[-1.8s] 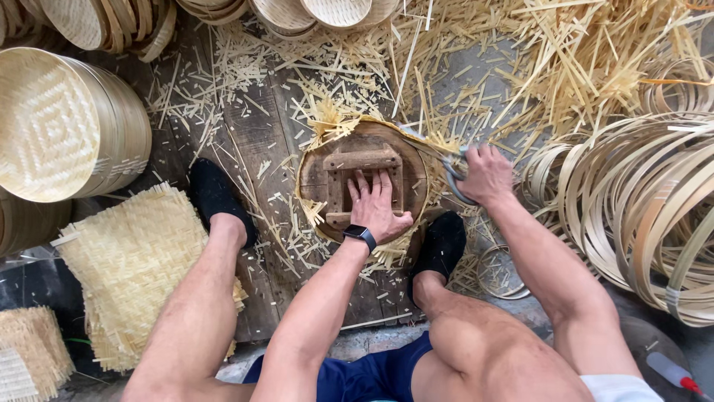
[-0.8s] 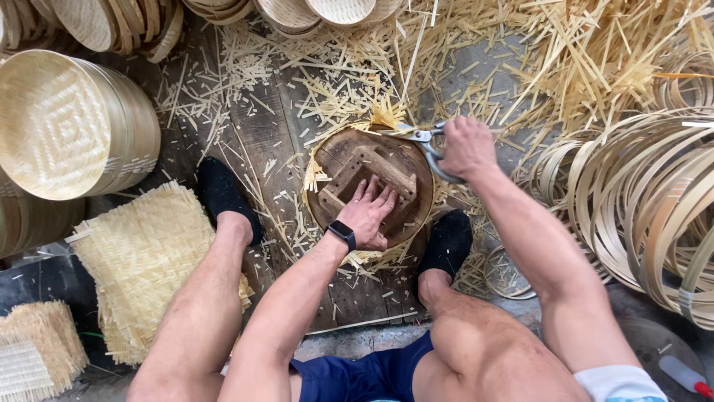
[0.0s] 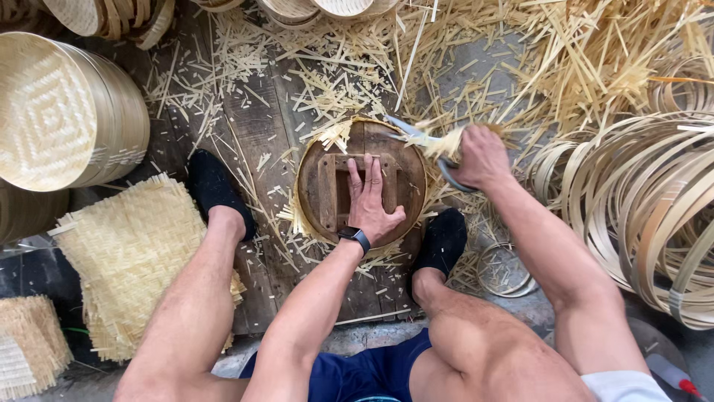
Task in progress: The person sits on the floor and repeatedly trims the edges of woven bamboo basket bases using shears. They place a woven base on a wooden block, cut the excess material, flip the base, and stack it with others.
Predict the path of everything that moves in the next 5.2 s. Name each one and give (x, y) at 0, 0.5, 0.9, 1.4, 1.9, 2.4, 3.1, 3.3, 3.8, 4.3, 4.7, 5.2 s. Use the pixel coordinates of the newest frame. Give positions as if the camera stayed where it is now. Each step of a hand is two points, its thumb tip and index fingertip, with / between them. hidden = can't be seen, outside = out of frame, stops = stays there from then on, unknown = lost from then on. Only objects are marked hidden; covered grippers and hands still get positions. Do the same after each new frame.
large metal shears: (430, 144) (426, 140) (434, 148) (443, 139) (438, 158) (444, 171) (441, 165) (440, 153) (420, 141) (412, 142) (417, 140) (411, 139)
left hand: (402, 210)/(375, 157) (391, 224)/(387, 168) (394, 183)/(346, 172) (406, 202)/(368, 165) (405, 215)/(373, 170) (403, 222)/(378, 172) (400, 225)/(379, 175) (400, 228)/(380, 176) (388, 236)/(384, 184) (404, 182)/(346, 159) (401, 202)/(361, 154) (395, 222)/(377, 163)
right hand: (441, 161)/(468, 142) (437, 160)/(457, 133) (442, 163)/(462, 142) (454, 157)/(473, 142) (447, 178)/(468, 161) (451, 190)/(470, 171) (459, 175)/(471, 170) (450, 166)/(468, 156) (438, 156)/(453, 139) (432, 157)/(448, 135) (432, 157)/(453, 139) (428, 156)/(444, 137)

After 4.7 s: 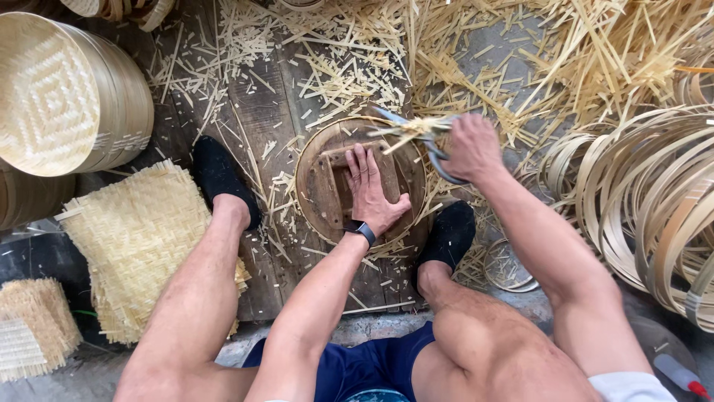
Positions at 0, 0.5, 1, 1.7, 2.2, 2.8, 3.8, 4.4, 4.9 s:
large metal shears: (425, 132) (418, 131) (508, 119) (495, 118) stops
round wooden block with feet: (360, 181) (362, 182) (368, 185) (368, 185) (355, 189) (364, 174) (365, 151) (444, 213) (368, 161)
round woven bamboo tray: (360, 181) (362, 182) (363, 184) (373, 184) (355, 188) (361, 175) (358, 154) (344, 152) (321, 160)
left hand: (406, 195)/(367, 146) (400, 216)/(383, 156) (382, 169)/(384, 153) (387, 119)/(382, 115) (308, 157)/(304, 154) (307, 188)/(307, 195) (332, 196)/(314, 190) (294, 177)/(300, 155) (229, 132)/(251, 139)
right hand: (440, 149)/(461, 131) (436, 148)/(452, 129) (496, 140)/(509, 140) (429, 171)/(433, 176) (426, 181)/(428, 177) (428, 179)/(428, 172) (398, 155)/(408, 131) (497, 185)/(465, 167) (441, 187)/(415, 186)

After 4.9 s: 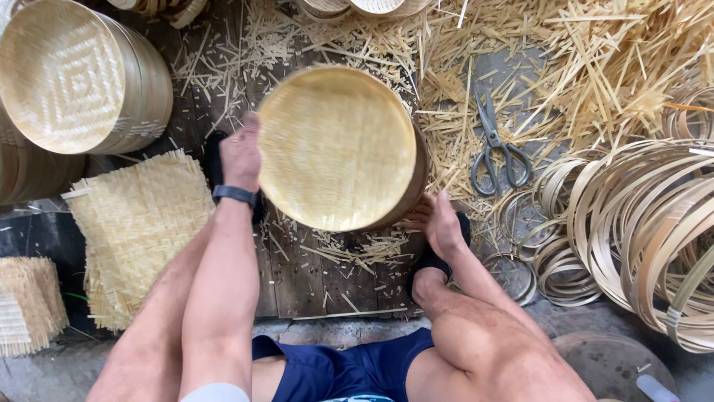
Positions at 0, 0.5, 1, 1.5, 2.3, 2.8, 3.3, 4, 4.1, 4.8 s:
round woven bamboo tray: (336, 148) (348, 149) (158, 59) (53, 96) (69, 112) stops
square woven bamboo mat: (145, 232) (145, 232) (145, 232) (145, 232) (153, 230) (37, 240) (210, 174) (355, 169) (364, 152) (359, 159)
square woven bamboo mat: hidden hidden hidden hidden hidden hidden (50, 137) (227, 128) (151, 149) (134, 225)
left hand: (250, 115)/(266, 128) (414, 194)/(410, 167) (177, 134)/(186, 128) (121, 135)/(131, 129) (232, 227)/(195, 223) (123, 267)/(123, 275) (307, 288)/(302, 288) (235, 191)/(209, 145) (235, 193)/(208, 146) (199, 200)/(165, 153)
right hand: (438, 194)/(413, 192) (434, 210)/(434, 211) (438, 200)/(439, 202) (437, 200)/(441, 200) (440, 199)/(443, 201) (439, 203)/(442, 204) (485, 168)/(454, 176) (439, 183)/(441, 173) (442, 185)/(445, 175) (383, 204)/(385, 170)

